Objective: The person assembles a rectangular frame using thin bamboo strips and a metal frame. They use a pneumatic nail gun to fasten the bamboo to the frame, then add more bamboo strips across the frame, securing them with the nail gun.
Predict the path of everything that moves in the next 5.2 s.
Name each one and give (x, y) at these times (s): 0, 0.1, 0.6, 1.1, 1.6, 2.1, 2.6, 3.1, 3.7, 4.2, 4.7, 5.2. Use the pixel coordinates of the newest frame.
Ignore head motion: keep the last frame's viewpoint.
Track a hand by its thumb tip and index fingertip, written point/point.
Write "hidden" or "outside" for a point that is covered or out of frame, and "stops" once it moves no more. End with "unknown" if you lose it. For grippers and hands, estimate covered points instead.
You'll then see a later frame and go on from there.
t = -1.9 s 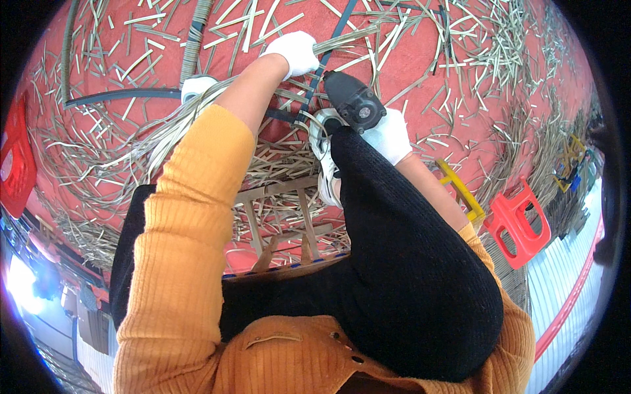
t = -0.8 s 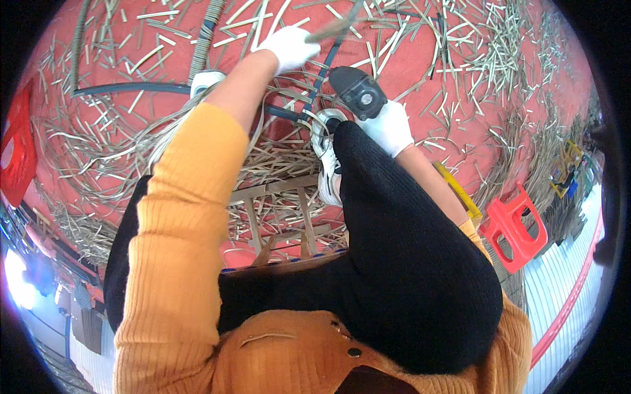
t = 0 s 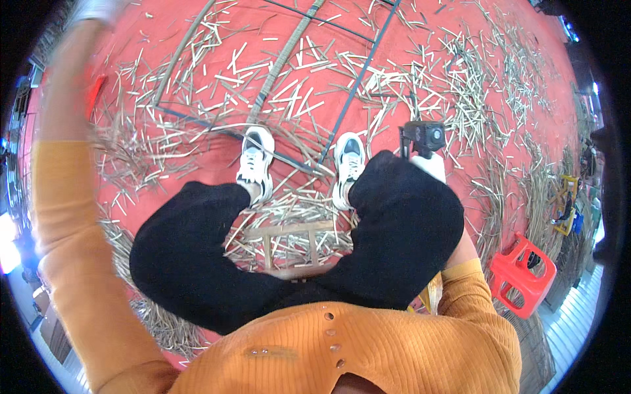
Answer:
black pneumatic nail gun: (422, 139) (409, 128) (369, 124) (358, 134) (354, 132) (353, 132) (352, 131) (356, 129) (374, 131) (362, 127) (358, 126) (358, 122)
bundle of long thin bamboo strips: (123, 138) (156, 70) (236, 126) (237, 124) (235, 126) (235, 126) (234, 126) (239, 122) (241, 119) (234, 122) stops
left hand: (186, 6)/outside (274, 38)/(273, 27) (329, 109)/(328, 113) (334, 127)/(326, 125) (332, 127)/(328, 123) (333, 127)/(328, 123) (333, 127)/(329, 123) (334, 118)/(332, 117) (334, 114)/(328, 114) (325, 111)/(318, 108) (324, 112)/(317, 105) (323, 106)/(320, 106)
right hand: (411, 158)/(412, 158) (402, 150)/(403, 151) (367, 153)/(370, 150) (362, 159)/(361, 142) (361, 155)/(358, 140) (359, 154)/(357, 139) (358, 155)/(358, 140) (358, 153)/(360, 146) (371, 154)/(374, 154) (363, 151)/(365, 144) (362, 150)/(364, 142) (359, 145)/(362, 139)

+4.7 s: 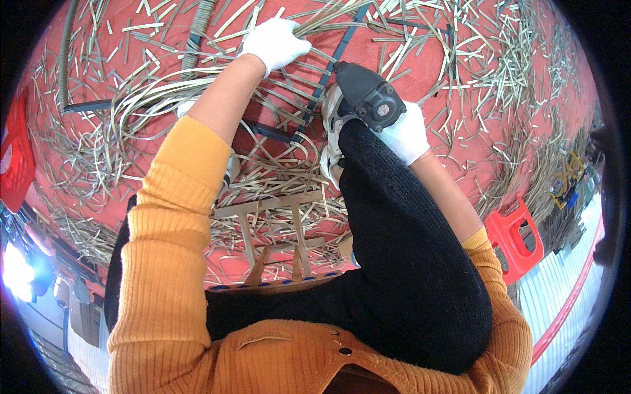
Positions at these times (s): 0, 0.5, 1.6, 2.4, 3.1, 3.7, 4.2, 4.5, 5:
black pneumatic nail gun: (370, 97) (372, 90) (389, 84) (383, 82) (409, 78) (441, 105) (479, 120) stops
bundle of long thin bamboo strips: (163, 94) (158, 94) (168, 94) (172, 89) (171, 93) (149, 121) (143, 158) (177, 133) (161, 118)
left hand: (306, 44)/(294, 30) (303, 38)/(298, 34) (330, 37)/(320, 38) (329, 42)/(315, 34) (322, 22)/(308, 19) (275, 153)/(271, 153) (289, 58)/(293, 89) (329, 91)/(330, 116) (338, 27)/(339, 37)
right hand: (368, 115)/(371, 100) (365, 109)/(370, 95) (369, 107)/(377, 100) (371, 107)/(378, 100) (394, 99)/(397, 95) (424, 98)/(449, 88) (357, 81)/(344, 68) (386, 8)/(361, 16) (310, 60)/(299, 71)

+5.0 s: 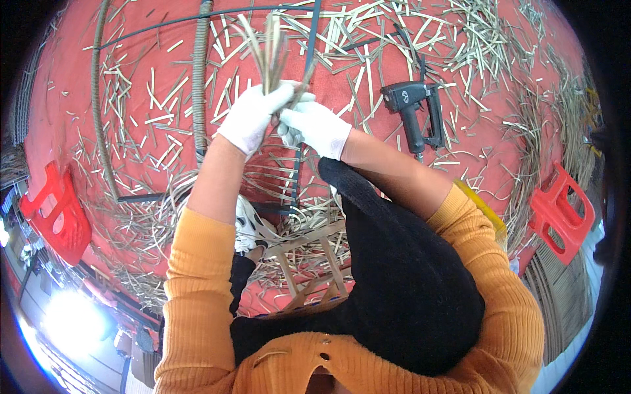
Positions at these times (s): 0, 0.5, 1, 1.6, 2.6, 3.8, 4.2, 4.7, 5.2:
black pneumatic nail gun: (412, 110) (409, 105) (381, 114) (312, 150) (310, 141) (313, 130) (312, 124) (324, 119) (320, 122)
bundle of long thin bamboo strips: (185, 187) (203, 170) (197, 176) (200, 179) (199, 179) (203, 174) (196, 183) (208, 164) (210, 164)
left hand: (284, 85)/(295, 90) (292, 120)/(286, 120) (295, 118)/(287, 113) (296, 116)/(288, 111) (286, 103)/(283, 100) (292, 103)/(284, 98) (275, 94)/(279, 91) (300, 93)/(293, 92) (301, 90)/(294, 91)
right hand: (280, 117)/(277, 128) (407, 131)/(427, 113) (394, 139)/(395, 138) (343, 157)/(340, 138) (340, 155)/(340, 136) (341, 144)/(344, 128) (338, 141)/(348, 131) (346, 137)/(355, 130) (344, 138)/(351, 126)

